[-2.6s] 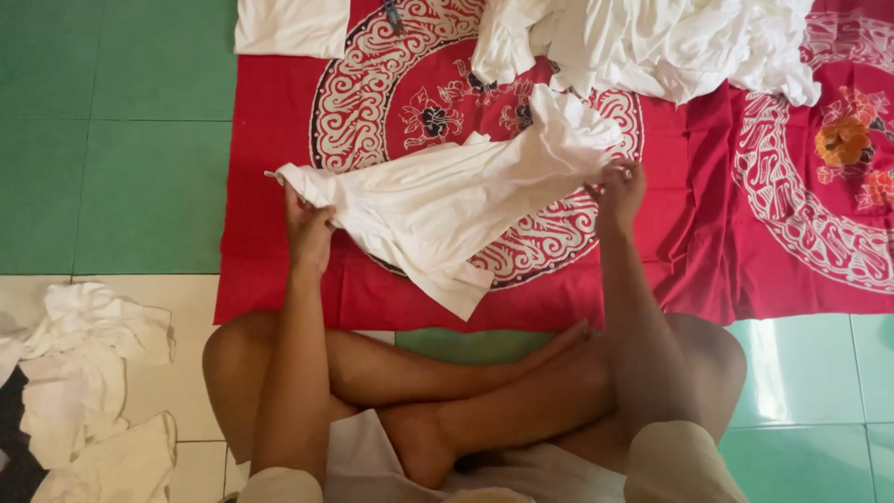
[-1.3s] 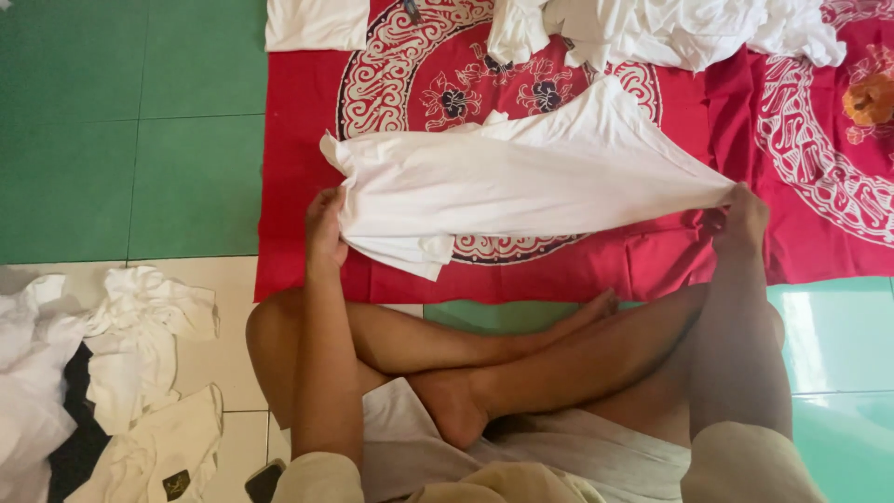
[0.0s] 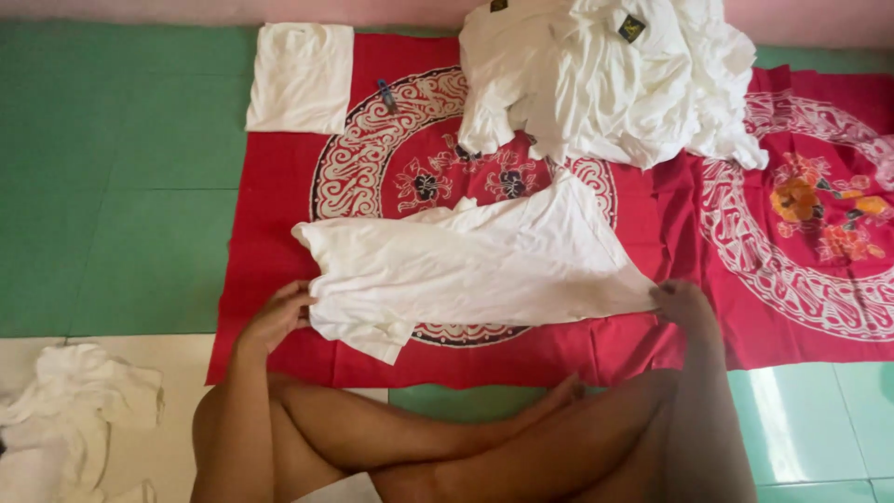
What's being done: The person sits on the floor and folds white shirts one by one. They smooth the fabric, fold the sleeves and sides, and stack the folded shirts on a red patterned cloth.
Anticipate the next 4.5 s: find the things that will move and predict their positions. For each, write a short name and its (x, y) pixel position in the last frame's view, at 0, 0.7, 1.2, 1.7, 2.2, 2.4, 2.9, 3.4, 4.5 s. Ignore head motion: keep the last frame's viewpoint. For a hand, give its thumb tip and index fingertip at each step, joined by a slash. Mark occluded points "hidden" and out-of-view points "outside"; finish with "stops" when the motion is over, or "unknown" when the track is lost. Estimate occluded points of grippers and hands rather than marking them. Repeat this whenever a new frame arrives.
white T-shirt: (482, 265) (481, 262) (477, 263) (482, 263) (506, 272) (502, 256) (491, 253) (485, 239) (483, 284)
left hand: (321, 293)/(322, 284) (327, 281)/(324, 279) (326, 283)/(321, 287) (303, 275)/(306, 262) (300, 281)/(287, 280) (292, 273)/(290, 258) (325, 266)/(319, 269) (303, 194)/(294, 191) (413, 213)/(410, 208)
right hand: (655, 291)/(657, 291) (637, 296)/(643, 292) (631, 298)/(640, 293) (662, 272)/(672, 262) (741, 266)/(751, 262) (751, 268)/(765, 246) (664, 258)/(660, 262) (679, 252)/(678, 255) (585, 205)/(570, 187)

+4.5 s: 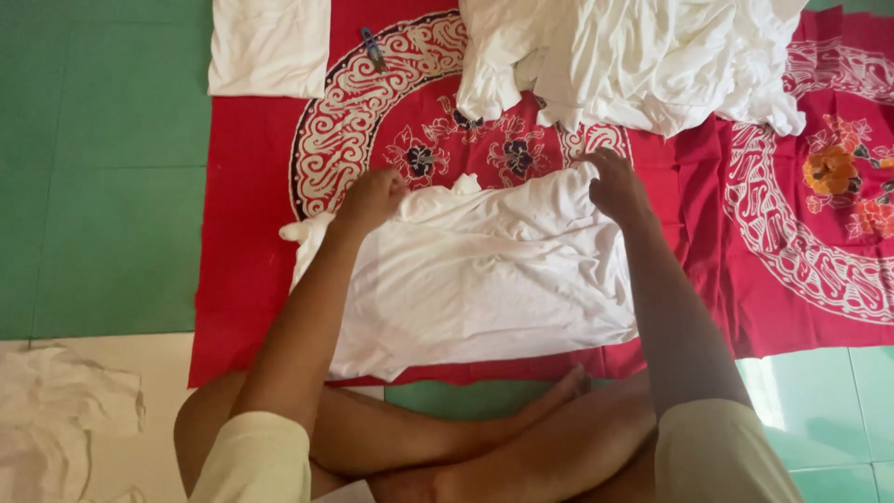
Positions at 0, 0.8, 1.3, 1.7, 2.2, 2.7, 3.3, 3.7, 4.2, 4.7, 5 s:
white T-shirt: (482, 275) (475, 270) (470, 234) (472, 240) (470, 242) (470, 243) (468, 241) (475, 234) (481, 221) (473, 227) (469, 223)
left hand: (403, 199)/(400, 193) (389, 170)/(371, 168) (364, 117)/(338, 66) (332, 173)/(292, 148) (300, 301)/(282, 306) (288, 334)/(273, 310) (309, 184)/(307, 175) (349, 94)/(352, 58) (328, 56)/(344, 50) (308, 157)/(304, 143) (297, 301)/(275, 313)
right hand: (595, 185)/(578, 164) (612, 183)/(609, 170) (616, 146)/(621, 139) (608, 191)/(642, 162) (626, 299)/(637, 288) (656, 310)/(659, 293) (622, 207)/(629, 177) (596, 144)/(594, 123) (627, 110)/(630, 100) (622, 192)/(644, 182) (641, 292)/(657, 292)

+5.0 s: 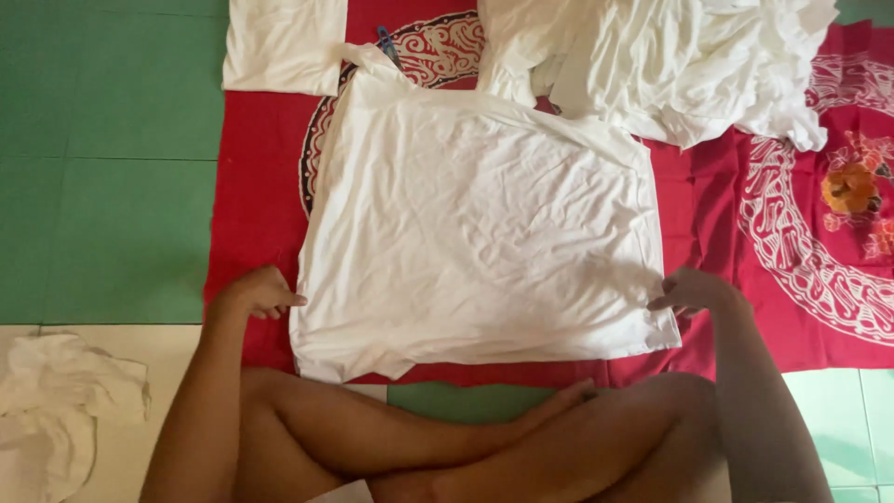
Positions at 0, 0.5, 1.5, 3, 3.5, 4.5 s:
white T-shirt: (482, 231) (487, 241) (499, 242) (454, 235) (444, 224) (453, 223)
left hand: (308, 301)/(286, 311) (320, 336)/(301, 312) (305, 336)/(294, 322) (304, 290)/(300, 284) (288, 257)/(290, 267) (297, 260)/(287, 272)
right hand: (652, 308)/(668, 309) (651, 326)/(666, 303) (682, 376)/(689, 363) (324, 156)/(319, 152) (296, 150)/(299, 150) (441, 27)/(434, 1)

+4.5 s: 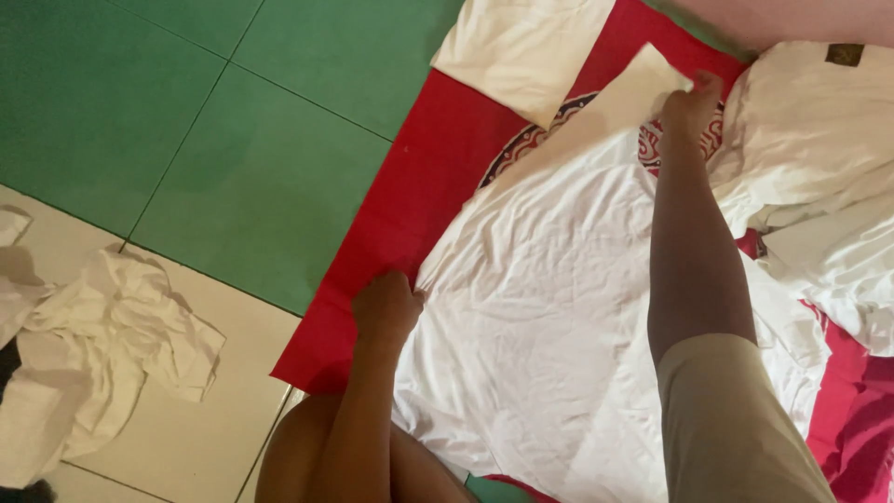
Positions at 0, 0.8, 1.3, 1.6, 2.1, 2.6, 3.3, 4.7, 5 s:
white T-shirt: (608, 328) (621, 340) (611, 336) (610, 342) (640, 364) (634, 364) (622, 364) (641, 367) (659, 386)
left hand: (422, 292)/(402, 296) (420, 307)/(408, 313) (407, 291)/(405, 310) (414, 290)/(399, 306) (438, 348)/(411, 341) (429, 410)/(398, 353) (420, 358)/(404, 348) (399, 409)/(381, 408) (413, 422)/(401, 420)
right hand: (684, 105)/(693, 74) (625, 66)/(626, 66) (587, 42)/(583, 41) (581, 98)/(589, 50) (731, 437)/(754, 402) outside (757, 465)/(778, 434) outside outside

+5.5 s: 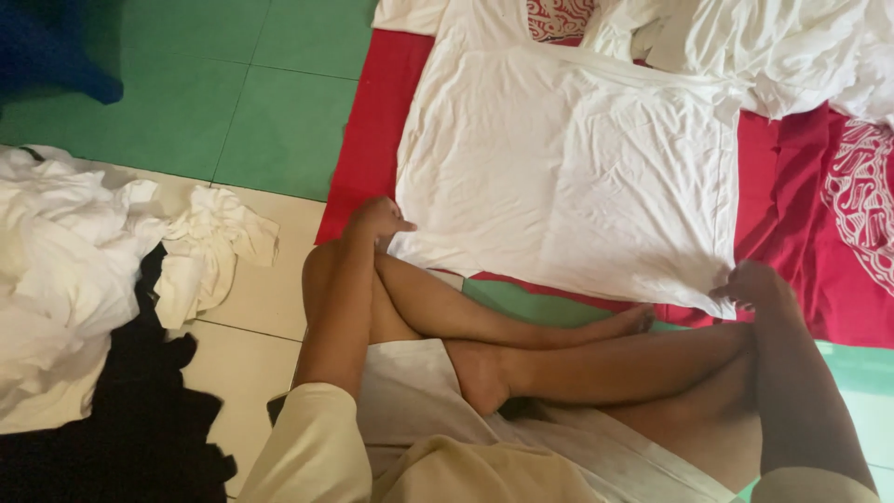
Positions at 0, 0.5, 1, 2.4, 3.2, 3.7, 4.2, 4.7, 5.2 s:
left hand: (413, 225)/(391, 224) (385, 157)/(399, 146) (415, 165)/(409, 144) (402, 237)/(401, 232) (405, 234)/(399, 216) (427, 224)/(397, 229) (393, 211)/(404, 195) (392, 195)/(384, 171) (421, 211)/(404, 166)

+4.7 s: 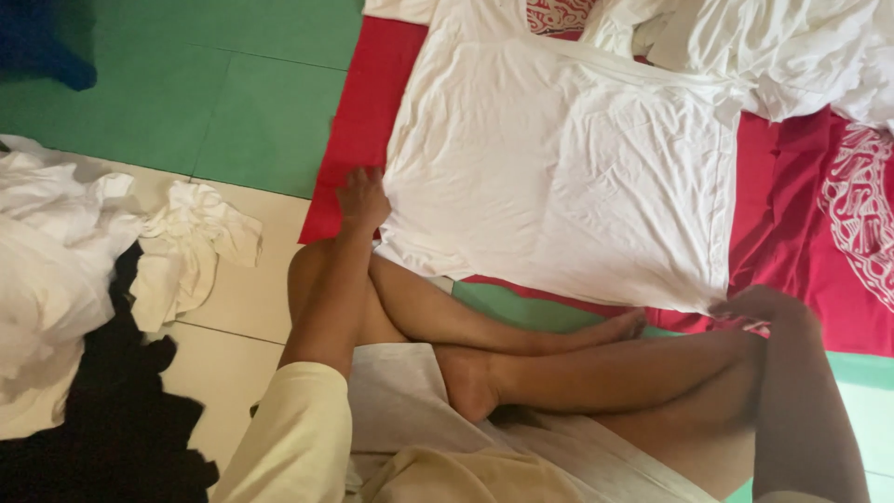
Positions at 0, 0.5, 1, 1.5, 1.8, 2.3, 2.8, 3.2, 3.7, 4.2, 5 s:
left hand: (383, 196)/(375, 170) (412, 213)/(396, 166) (427, 207)/(397, 158) (419, 201)/(398, 146) (390, 175)/(396, 149) (390, 172)/(397, 150) (399, 188)/(394, 151) (402, 187)/(395, 149) (404, 186)/(395, 148) (406, 181)/(387, 134) (399, 238)/(377, 220)
right hand: (707, 312)/(723, 315) (714, 292)/(720, 283) (719, 259)/(728, 264) (738, 263)/(737, 266) (715, 268)/(724, 264) (722, 281)/(741, 281) (711, 196)/(735, 222) (738, 102)/(753, 105) (723, 95)/(768, 81) (654, 165)/(675, 136) (703, 296)/(717, 292)

